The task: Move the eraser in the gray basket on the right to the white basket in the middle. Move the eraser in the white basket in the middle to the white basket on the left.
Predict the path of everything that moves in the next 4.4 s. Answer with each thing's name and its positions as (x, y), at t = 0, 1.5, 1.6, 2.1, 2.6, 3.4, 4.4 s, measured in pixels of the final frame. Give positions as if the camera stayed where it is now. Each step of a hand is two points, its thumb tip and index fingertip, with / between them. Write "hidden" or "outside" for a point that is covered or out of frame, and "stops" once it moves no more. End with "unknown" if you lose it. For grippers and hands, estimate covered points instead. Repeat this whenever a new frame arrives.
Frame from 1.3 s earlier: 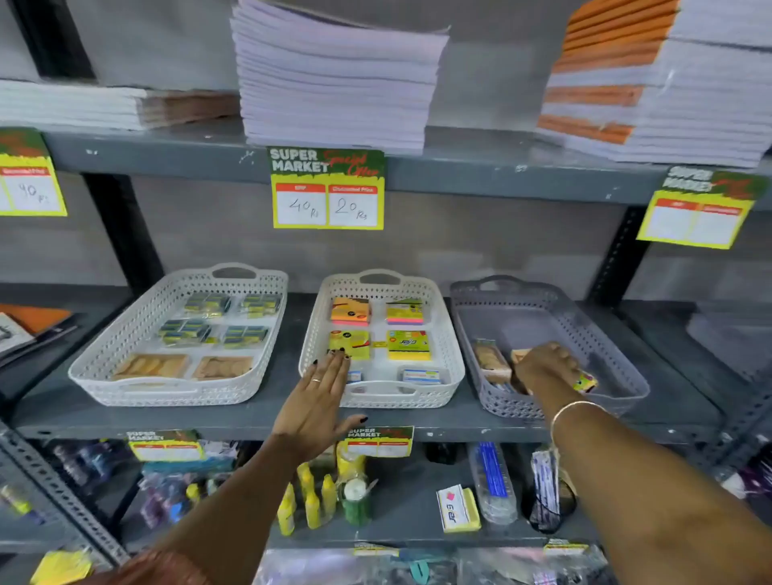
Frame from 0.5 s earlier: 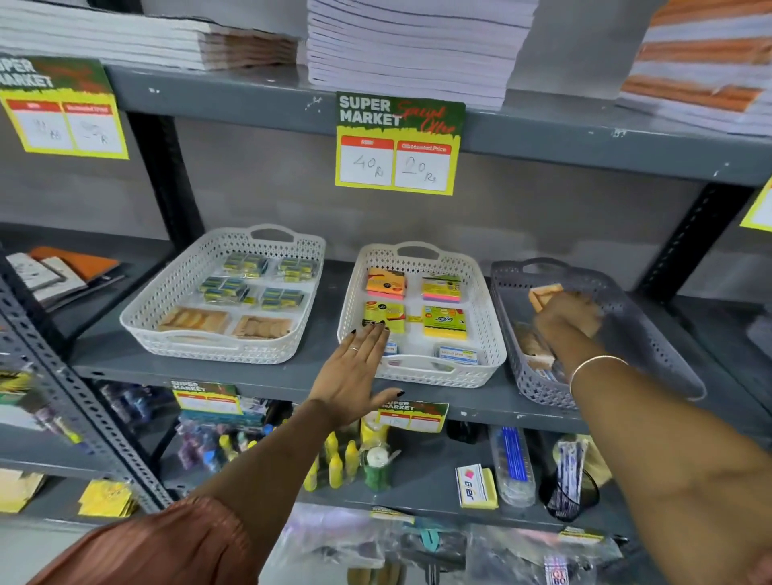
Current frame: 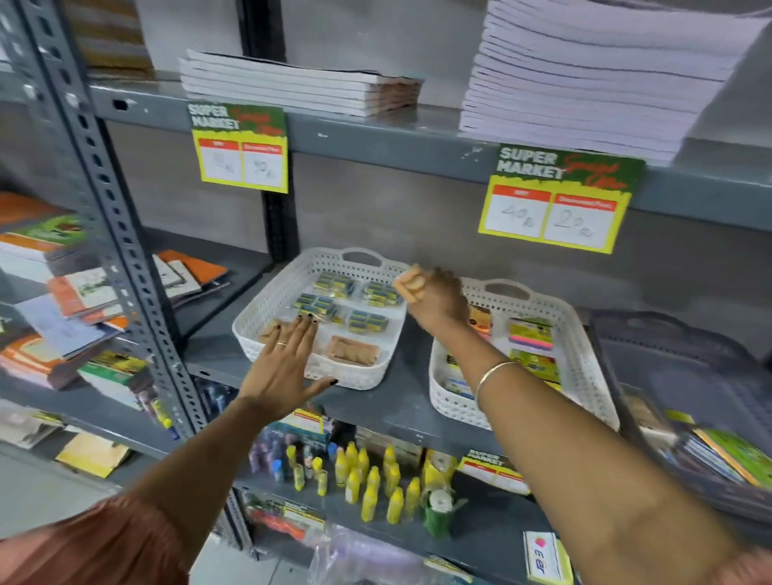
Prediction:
light orange eraser pack: (410, 283) (360, 344) stops
brown eraser pack: (648, 419) (648, 419) (636, 405) (636, 400) (504, 284) (275, 323) (294, 328)
left hand: (340, 368)/(307, 331) (498, 417)/(458, 376) (498, 417)/(456, 379) (496, 420)/(460, 371) (382, 353)/(354, 315) (254, 330)/(254, 289) (511, 384)/(477, 358)
right hand: (406, 305)/(421, 279) (646, 394)/(664, 382) (644, 399)/(664, 393) (634, 396)/(659, 399) (487, 280)/(503, 281) (273, 336)/(284, 317) (580, 342)/(588, 329)

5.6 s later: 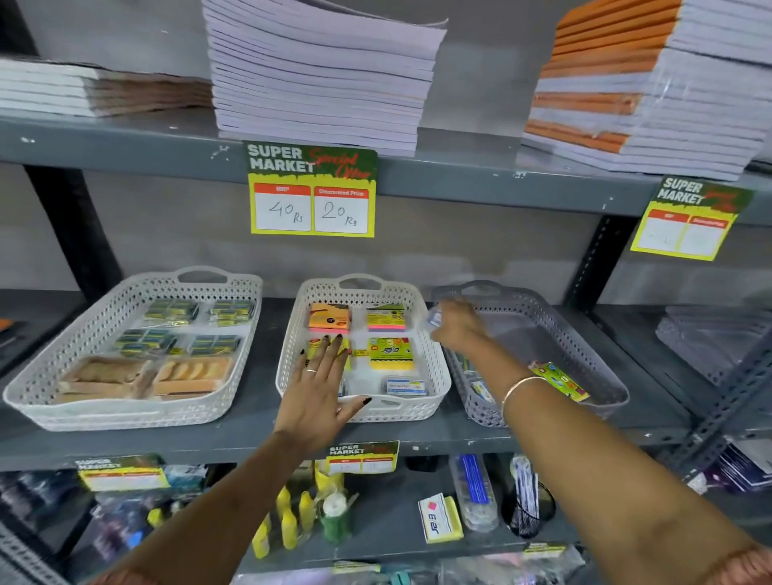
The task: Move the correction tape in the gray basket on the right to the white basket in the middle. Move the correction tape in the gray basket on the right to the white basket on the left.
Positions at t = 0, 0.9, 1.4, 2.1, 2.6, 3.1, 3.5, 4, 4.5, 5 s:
clear box with blue label: (435, 317) (310, 377) (322, 379) stops
clear box with blue label: (481, 390) (481, 390) (445, 366) (398, 335) (394, 374) (405, 378) stops
clear pack of small green items: (466, 363) (466, 363) (466, 363) (466, 363) (466, 363) (464, 358) (462, 354) (468, 352) (329, 273) (195, 331)
left hand: (365, 385)/(337, 346) (306, 438)/(273, 407) (305, 438)/(274, 402) (306, 437)/(274, 404) (306, 436)/(273, 406) (305, 442)/(275, 401) (305, 444)/(274, 406) (306, 442)/(272, 409) (224, 401)/(191, 366) (130, 407)/(93, 375)
right hand: (428, 333)/(431, 312) (303, 394)/(308, 369) (484, 376)/(494, 371) (402, 347)/(397, 337) (400, 392)/(388, 369) (464, 345)/(482, 340) (479, 354)/(490, 349) (472, 354)/(494, 347) (326, 286)/(347, 279) (191, 348)/(210, 325)

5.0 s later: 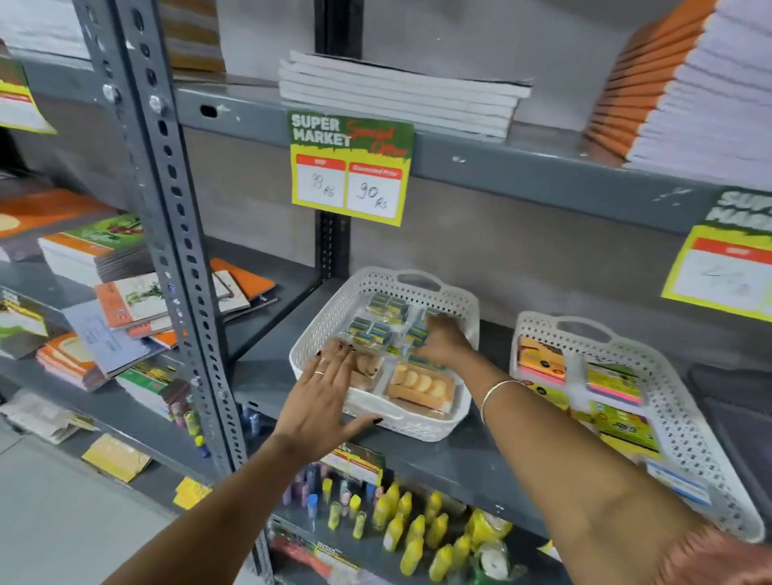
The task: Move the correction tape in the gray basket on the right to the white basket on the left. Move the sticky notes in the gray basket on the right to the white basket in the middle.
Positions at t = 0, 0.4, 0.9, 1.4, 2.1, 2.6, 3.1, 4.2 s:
clear pack of small green items: (421, 339) (417, 346) (430, 353) stops
green sticky notes pack: outside outside outside outside outside (592, 371) (538, 397) (554, 403)
left hand: (382, 407)/(347, 360) (381, 408)/(348, 358) (418, 410)/(379, 349) (632, 514)/(569, 435) (629, 510)/(562, 440) (534, 484)/(481, 423) (521, 502)/(467, 447) (624, 495)/(560, 425)
right hand: (412, 353)/(427, 334) (406, 364)/(423, 342) (519, 335)/(521, 318) outside outside (587, 405)/(598, 356) (541, 420)/(539, 380) outside

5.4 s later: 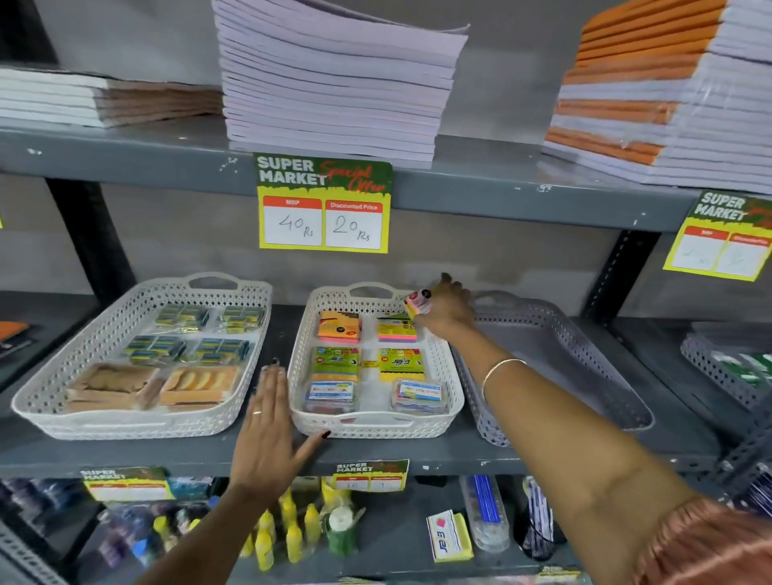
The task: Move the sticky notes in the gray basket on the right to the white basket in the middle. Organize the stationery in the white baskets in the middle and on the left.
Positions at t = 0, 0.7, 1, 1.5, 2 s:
pink and yellow sticky notes pack: (419, 303) (392, 360) stops
left hand: (325, 423)/(280, 377) (306, 453)/(265, 432) (306, 454)/(267, 428) (357, 374)/(343, 338) (339, 403)/(338, 381)
right hand: (412, 323)/(439, 283) (405, 375)/(389, 331) (401, 369)/(393, 320) (406, 405)/(410, 375) (409, 409)/(398, 379)

